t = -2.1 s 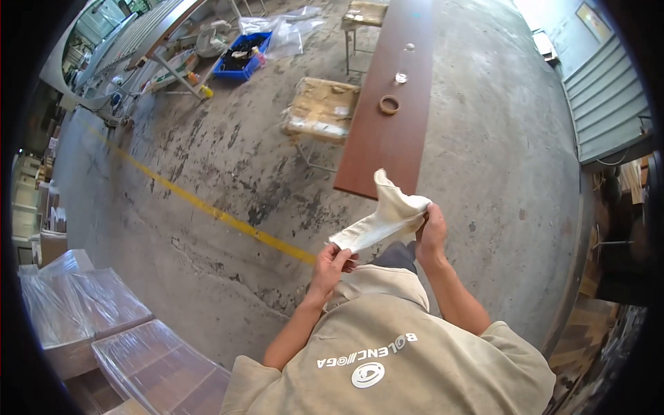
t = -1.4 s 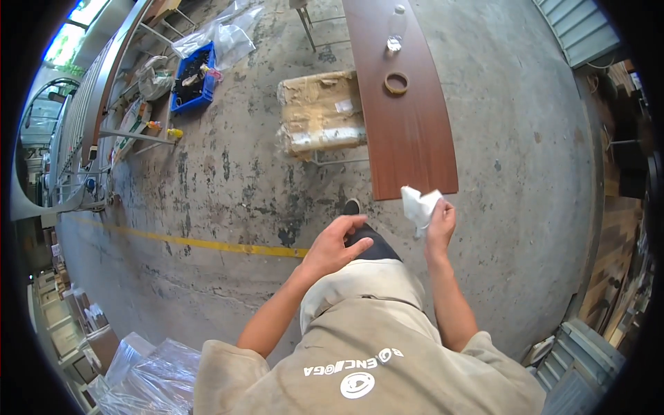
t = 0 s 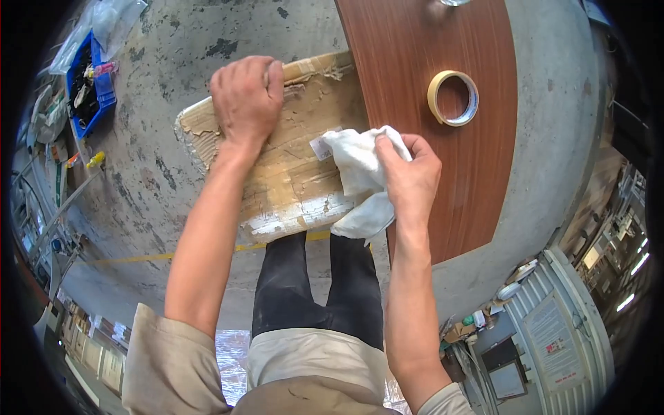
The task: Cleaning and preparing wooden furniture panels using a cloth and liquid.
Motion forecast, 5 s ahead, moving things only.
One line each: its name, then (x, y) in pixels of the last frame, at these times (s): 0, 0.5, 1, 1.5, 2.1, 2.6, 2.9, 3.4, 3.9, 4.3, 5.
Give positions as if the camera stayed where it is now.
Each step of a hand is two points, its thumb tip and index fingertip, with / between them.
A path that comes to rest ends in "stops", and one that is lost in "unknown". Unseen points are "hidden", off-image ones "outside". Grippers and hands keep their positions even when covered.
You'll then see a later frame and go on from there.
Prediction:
white cloth: (361, 174) (361, 168) (357, 159) (355, 165) (355, 152) (370, 152) (377, 144) (386, 135) (387, 100) (385, 122) (383, 121)
left hand: (281, 65)/(271, 61) (282, 74)/(280, 74) (288, 73)/(282, 73) (285, 74)/(283, 73) (351, 83)/(341, 67) (362, 119)/(358, 111) (377, 120)/(367, 109) (394, 154)/(378, 128) (404, 146)/(377, 108) (376, 88)/(359, 77) (365, 93)/(358, 89)
right hand: (386, 138)/(392, 143) (382, 133)/(385, 142) (382, 112)/(386, 119) (381, 126)/(386, 133) (382, 103)/(390, 109) (377, 105)/(379, 97) (379, 95)/(378, 86) (393, 96)/(381, 89) (387, 47)/(382, 42) (391, 93)/(387, 80) (491, 108)/(518, 102)

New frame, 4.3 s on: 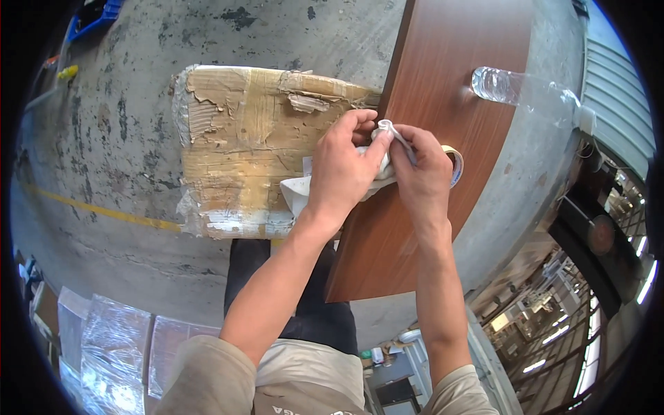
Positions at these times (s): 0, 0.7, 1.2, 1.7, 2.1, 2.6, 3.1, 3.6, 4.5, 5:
white cloth: (380, 166) (371, 161) (362, 125) (360, 110) (370, 79) (373, 71) (370, 81) (375, 63) (382, 82) (381, 94)
left hand: (387, 135)/(374, 117) (369, 132)/(361, 125) (366, 86)/(359, 85) (374, 61)/(365, 57) (378, 36)/(370, 36) (380, 27)/(370, 28) (374, 39)/(364, 41) (375, 19)/(361, 21) (402, 29)/(395, 32) (380, 52)/(366, 56)
right hand: (395, 144)/(397, 131) (460, 181)/(483, 182) (451, 179)/(478, 179) (447, 178)/(481, 180) (446, 177)/(482, 179) (444, 177)/(480, 178) (441, 177)/(480, 178) (455, 152)/(508, 148) (473, 76)/(478, 73) (465, 84)/(485, 82)

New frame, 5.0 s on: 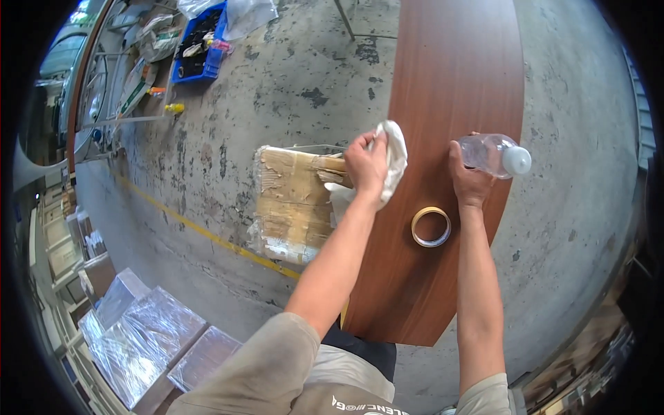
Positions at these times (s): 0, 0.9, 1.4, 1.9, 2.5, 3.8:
white cloth: (389, 164) (388, 148) (394, 119) (396, 103) (400, 104) (368, 228)
left hand: (382, 131)/(377, 134) (381, 110)/(378, 116) (386, 83)/(385, 89) (388, 70)/(385, 73) (396, 85)/(390, 76) (368, 210)/(363, 209)
right hand: (451, 143)/(475, 137) (447, 147)/(470, 139) (448, 149)/(473, 139) (449, 153)/(474, 139) (448, 157)/(472, 142) (449, 139)/(473, 132)

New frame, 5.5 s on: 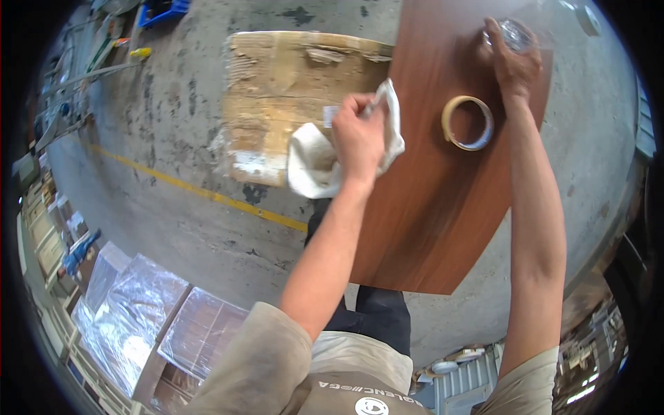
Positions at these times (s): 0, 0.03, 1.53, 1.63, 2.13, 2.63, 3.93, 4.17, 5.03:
white cloth: (327, 156) (325, 158) (359, 226) (366, 207) (372, 184) (377, 182) (338, 168) (330, 200) (162, 267)
left hand: (382, 101)/(374, 103) (383, 114)/(375, 116) (363, 228)/(354, 225) (368, 217)/(357, 213) (372, 206)/(361, 200) (378, 197)/(369, 190) (323, 167)/(324, 147) (305, 197)/(317, 170) unknown
right hand: (482, 18)/(510, 25) (484, 20)/(513, 26) (379, 190)/(387, 191) (387, 171)/(396, 173) (390, 156)/(399, 159) (394, 144)/(405, 149) (374, 144)/(379, 141) (356, 207)/(359, 197) (182, 281)/(191, 271)

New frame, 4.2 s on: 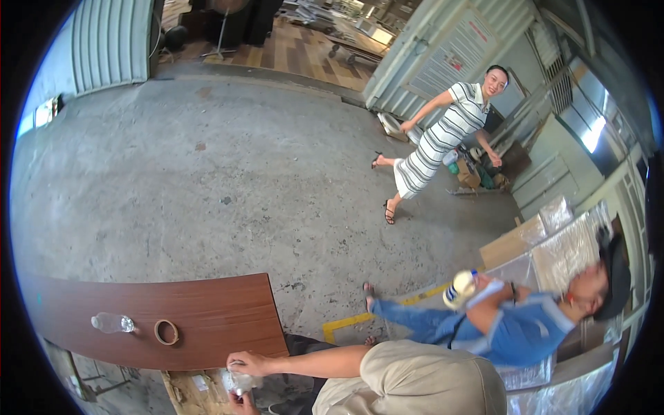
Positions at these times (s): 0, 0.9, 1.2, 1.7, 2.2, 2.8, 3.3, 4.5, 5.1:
white cloth: (239, 382) outside outside outside outside (213, 406) (215, 403) (223, 398) (232, 398)
right hand: (229, 372)/(227, 370) outside outside outside outside (214, 380)/(212, 382) (220, 380)/(217, 380) (242, 377)/(239, 376) (252, 377)/(246, 376)

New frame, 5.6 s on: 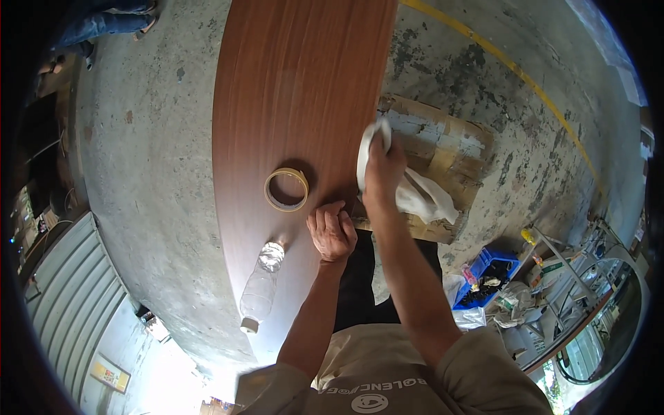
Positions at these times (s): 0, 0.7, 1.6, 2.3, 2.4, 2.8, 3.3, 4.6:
white cloth: (405, 182) (406, 151) (406, 160) (408, 138) (402, 160) (407, 153) (407, 153) (443, 268)
left hand: (340, 213)/(340, 203) (346, 211)/(343, 200) (345, 213)/(343, 201) (346, 213)/(344, 202) (344, 213)/(342, 203) (345, 214)/(342, 204) (345, 215)/(342, 204) (339, 224)/(333, 217)
right hand: (379, 126)/(372, 130) (389, 84)/(386, 94) (384, 94)/(385, 99) (386, 72)/(389, 80) (380, 96)/(380, 101) (380, 88)/(382, 91) (380, 91)/(381, 96) (465, 242)/(444, 238)

